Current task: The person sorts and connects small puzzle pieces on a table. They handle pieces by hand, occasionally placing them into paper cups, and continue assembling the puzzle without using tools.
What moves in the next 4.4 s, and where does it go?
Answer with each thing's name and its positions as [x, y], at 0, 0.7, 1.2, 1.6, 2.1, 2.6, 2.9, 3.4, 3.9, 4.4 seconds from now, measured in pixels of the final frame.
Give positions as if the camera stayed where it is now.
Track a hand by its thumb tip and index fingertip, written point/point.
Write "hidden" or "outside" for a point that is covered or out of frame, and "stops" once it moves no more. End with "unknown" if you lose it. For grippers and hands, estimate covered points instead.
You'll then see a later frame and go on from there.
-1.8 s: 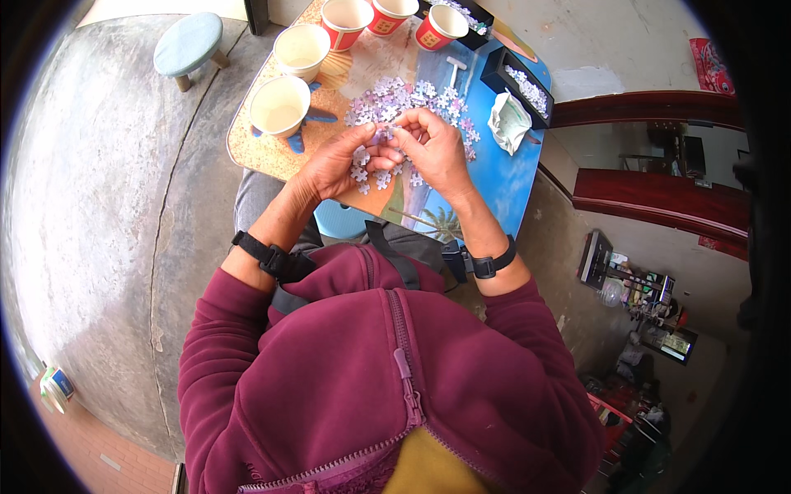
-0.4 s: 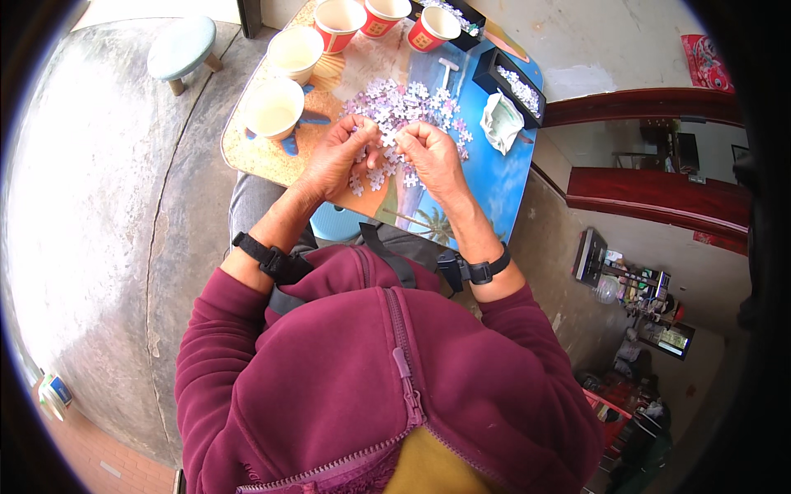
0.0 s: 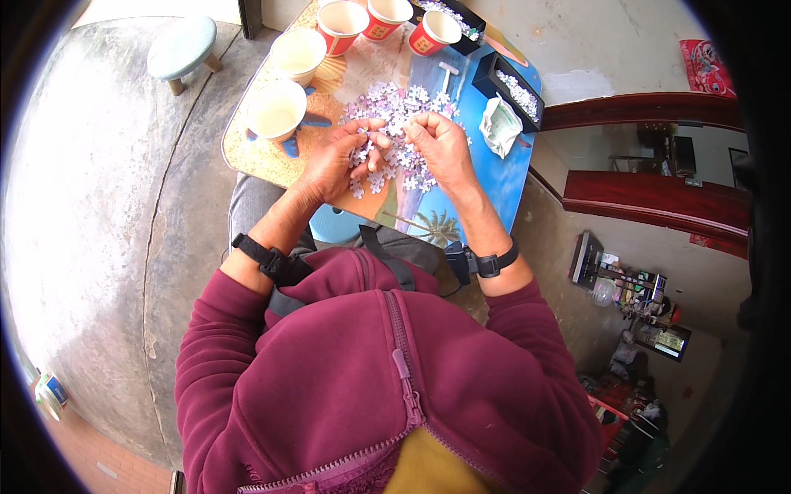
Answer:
small white-lilac puzzle piece: [397, 127] [432, 62] [450, 36] hidden hidden hidden hidden hidden hidden hidden
small white-lilac puzzle piece: hidden hidden hidden [383, 128] [381, 129] [386, 135] [386, 136] [386, 135] [387, 134] [374, 90]
left hand: [367, 134]/[383, 126] [374, 136]/[376, 141] [371, 133]/[385, 125] [373, 133]/[373, 112] [371, 130]/[376, 138] [376, 136]/[373, 142] [376, 137]/[374, 143] [377, 137]/[373, 143] [371, 130]/[373, 138] [368, 125]/[371, 136]
right hand: [407, 125]/[406, 131] [440, 62]/[439, 72] [459, 33]/[456, 39] [396, 114]/[394, 122] [397, 133]/[395, 125] [400, 128]/[398, 132] [396, 130]/[395, 135] [394, 126]/[392, 132] [396, 132]/[394, 136] [386, 89]/[384, 95]

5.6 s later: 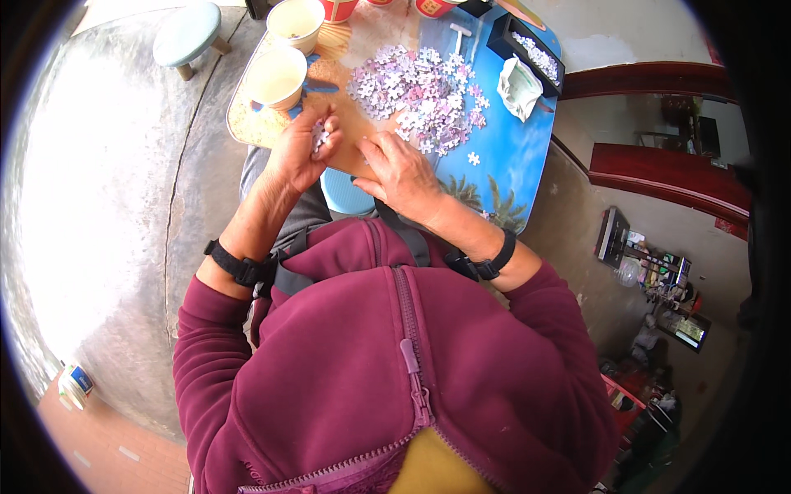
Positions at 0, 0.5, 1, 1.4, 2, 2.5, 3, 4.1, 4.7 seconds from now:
handful of puzzle pieces: [320, 135] [350, 125] [371, 130] [364, 129] [353, 112] [348, 109] [343, 102] hidden [352, 113]
small white-lilac puzzle piece: hidden [395, 178] [404, 118] [392, 117] [394, 115] [407, 103] [398, 75] outside hidden
left hand: [324, 102]/[332, 111] [338, 91]/[370, 97] [381, 100]/[393, 120] [379, 108]/[383, 113] [376, 112]/[379, 103] [372, 104]/[376, 97] [358, 94]/[359, 94] [360, 93]/[361, 98] [355, 89]/[357, 97]
right hand: [361, 181]/[363, 147] [400, 195]/[396, 184] [413, 126]/[413, 118] [401, 125]/[400, 107] [409, 111]/[405, 117] [424, 99]/[423, 108] [412, 70]/[410, 77] outside [373, 63]/[377, 75]

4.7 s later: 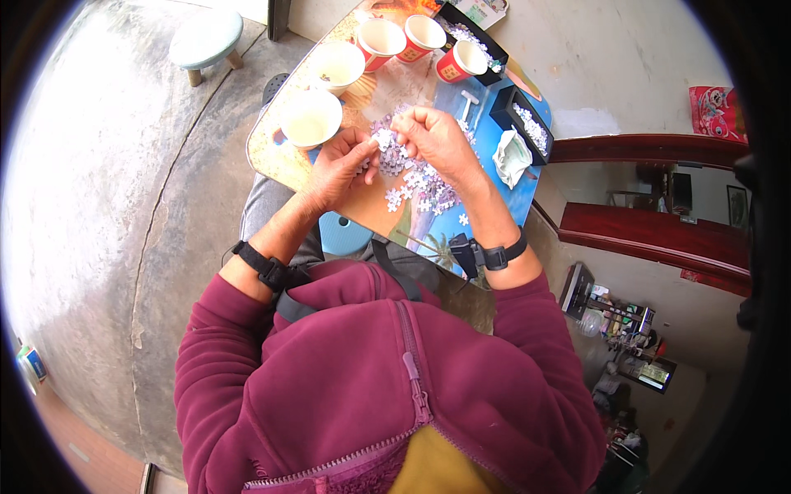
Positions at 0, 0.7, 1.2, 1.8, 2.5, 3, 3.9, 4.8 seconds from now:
handful of puzzle pieces: [366, 164] [364, 166] [361, 166] [382, 172] [383, 183] [379, 182] [377, 170] [376, 167]
small white-lilac puzzle piece: [384, 138] [400, 120] [440, 39] hidden hidden hidden hidden hidden
small white-lilac puzzle piece: hidden hidden hidden hidden [411, 172] [406, 172] [406, 169] [438, 52]
left hand: [374, 142]/[373, 149] [372, 139]/[374, 148] [369, 139]/[376, 148] [371, 136]/[411, 142] [389, 158]/[404, 173] [395, 163]/[395, 165] [401, 171]/[399, 167] [391, 161]/[389, 163]
right hand: [397, 122]/[397, 133] [409, 114]/[410, 126] [447, 38]/[444, 45] [390, 191]/[400, 171] [422, 180]/[425, 175] [416, 182]/[422, 177] [409, 175]/[410, 172] [442, 49]/[437, 50]

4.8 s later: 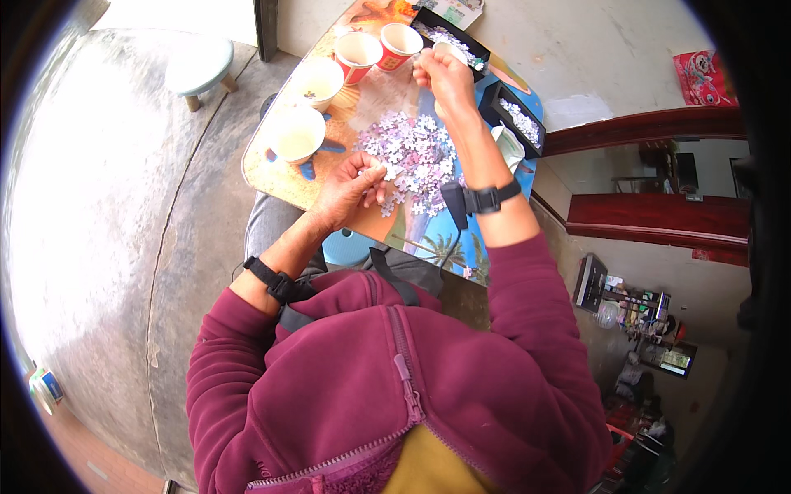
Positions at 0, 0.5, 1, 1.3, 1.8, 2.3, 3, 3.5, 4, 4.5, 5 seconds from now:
small white-lilac puzzle piece: [387, 170] [390, 168] [390, 170] [389, 169] [385, 172] [385, 173] [355, 77] hidden hidden hidden hidden
small white-lilac puzzle piece: hidden hidden hidden hidden hidden hidden [386, 161] [387, 157] [387, 165] [391, 161] [392, 134]
right hand: [420, 53]/[415, 55] [395, 173]/[395, 164] [401, 167]/[398, 167] [401, 166]/[398, 166] [387, 176]/[389, 181] [390, 173]/[391, 180] [364, 75]/[364, 82] [394, 133]/[393, 136] [394, 165]/[391, 169] [404, 159]/[401, 163] [400, 130]/[401, 136]

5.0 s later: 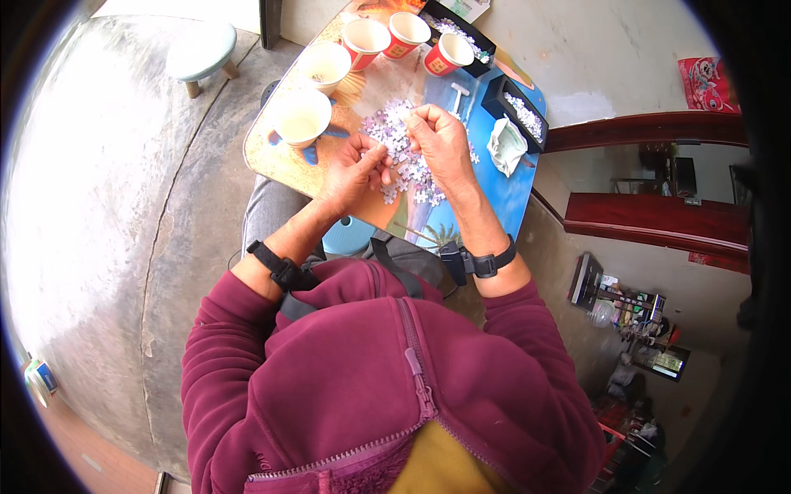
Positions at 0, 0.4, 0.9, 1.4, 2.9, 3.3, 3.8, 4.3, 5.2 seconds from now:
small white-lilac puzzle piece: [398, 121] [389, 52] [379, 41] [379, 41] hidden hidden hidden hidden hidden
left hand: [383, 147]/[378, 152] [385, 150]/[380, 152] [384, 151]/[380, 153] [385, 151]/[381, 153] [376, 144]/[376, 154] [379, 143]/[380, 154] [385, 149]/[386, 152] [385, 152]/[383, 157] [368, 141]/[374, 150]
right hand: [406, 117]/[407, 123] [399, 54]/[400, 64] [384, 37]/[385, 49] [386, 35]/[386, 46] [394, 148]/[392, 148] [398, 153]/[401, 153] [408, 164]/[414, 166] [401, 153]/[397, 156] [400, 93]/[405, 83]

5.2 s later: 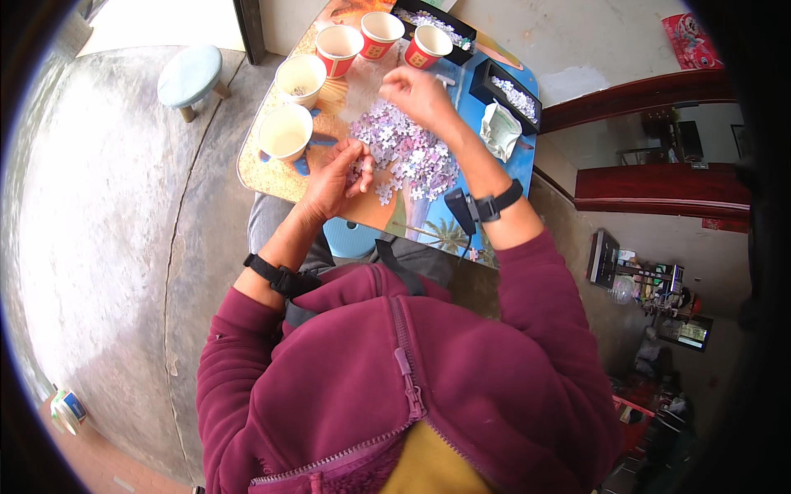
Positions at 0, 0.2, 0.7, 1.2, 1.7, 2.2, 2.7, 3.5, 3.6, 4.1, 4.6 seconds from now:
handful of puzzle pieces: [355, 172] [357, 172] [386, 169] [374, 176] [375, 181] [381, 183] [383, 182] [382, 186] [382, 186] [370, 174] [367, 167]
small white-lilac puzzle piece: hidden hidden [423, 135] [404, 149] [396, 160] [402, 158] [399, 150] [403, 160] [403, 160] [408, 95] hidden
left hand: [357, 145]/[364, 153] [359, 144]/[367, 153] [382, 139]/[408, 155] [379, 142]/[396, 157] [386, 152]/[391, 166] [394, 159]/[389, 166] [394, 159]/[389, 167] [396, 166]/[393, 171] [395, 164]/[392, 169] [374, 147]/[385, 159] [359, 136]/[391, 136]
right hand: [382, 93]/[388, 82] [388, 146]/[383, 122] [416, 140]/[413, 127] [416, 154]/[409, 145] [408, 160]/[407, 156] [408, 161]/[403, 163] [409, 159]/[401, 160] [412, 156]/[406, 160] [413, 157]/[407, 161] [418, 95]/[418, 102] [403, 35]/[402, 48]

